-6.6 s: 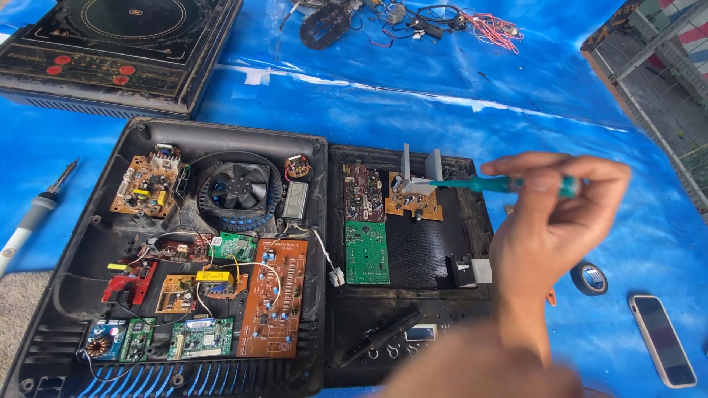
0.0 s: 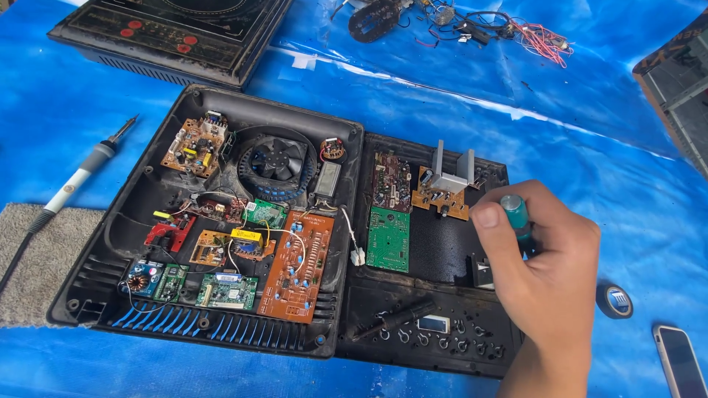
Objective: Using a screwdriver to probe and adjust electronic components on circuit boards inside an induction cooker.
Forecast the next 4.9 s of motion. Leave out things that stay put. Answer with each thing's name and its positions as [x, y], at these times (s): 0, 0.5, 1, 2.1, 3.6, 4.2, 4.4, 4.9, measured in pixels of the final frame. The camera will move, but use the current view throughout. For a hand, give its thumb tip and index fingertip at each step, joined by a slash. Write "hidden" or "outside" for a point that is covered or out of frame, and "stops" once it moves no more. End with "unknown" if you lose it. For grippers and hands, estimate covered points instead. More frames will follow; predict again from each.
green-handled tester screwdriver: [518, 221] [503, 220] [481, 225] [406, 237] [406, 290] hidden hidden hidden
right hand: [485, 203]/[481, 222] [472, 205]/[467, 221] [452, 220]/[444, 227] [429, 238]/[423, 224] [445, 248]/[478, 204] [440, 242]/[476, 196] [436, 239]/[474, 196] [433, 242]/[467, 194]

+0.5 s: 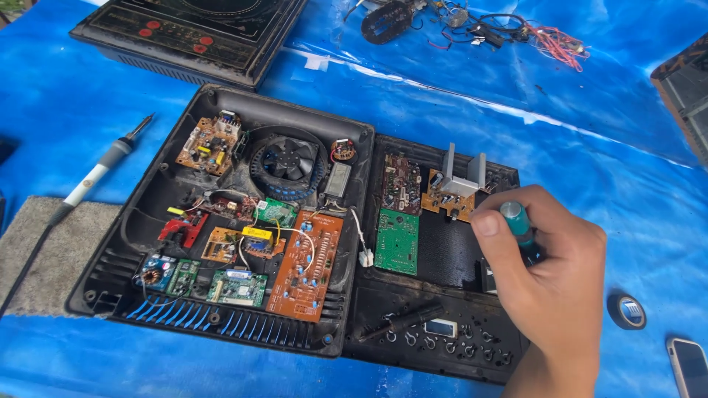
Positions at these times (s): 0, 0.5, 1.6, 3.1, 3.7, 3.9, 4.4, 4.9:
green-handled tester screwdriver: [518, 227] [496, 230] [420, 240] [419, 293] hidden hidden hidden hidden
right hand: [487, 210]/[481, 226] [465, 225]/[457, 232] [442, 242]/[435, 227] [458, 253]/[492, 209] [456, 246]/[492, 202] [451, 243]/[489, 201] [446, 246]/[482, 199] [462, 234]/[511, 187]

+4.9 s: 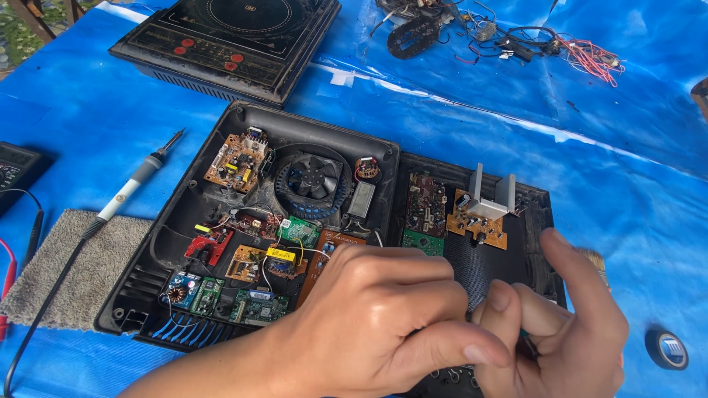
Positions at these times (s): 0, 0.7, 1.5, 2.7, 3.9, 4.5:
green-handled tester screwdriver: hidden hidden hidden [436, 361] hidden [430, 309]
left hand: [490, 354]/[442, 327] [483, 330]/[444, 333] [497, 345]/[468, 352] [494, 370]/[437, 347] [415, 337]/[386, 328] [416, 338]/[385, 306]
right hand: [505, 288]/[561, 239] [496, 298]/[554, 248] [501, 306]/[548, 259] [496, 339]/[452, 277] [438, 338]/[487, 285] [447, 327]/[456, 274]

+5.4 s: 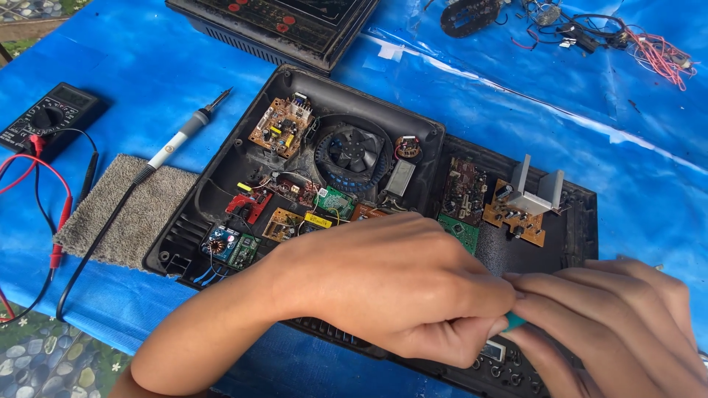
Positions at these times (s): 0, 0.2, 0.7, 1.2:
green-handled tester screwdriver: [511, 322] [509, 320] [517, 337] [518, 349]
left hand: [467, 312]/[452, 307] [491, 311]/[452, 298] [505, 346]/[461, 315] [503, 338]/[453, 323]
right hand: [508, 328]/[498, 293] [514, 322]/[504, 291] [521, 340]/[512, 308] [525, 351]/[514, 315]

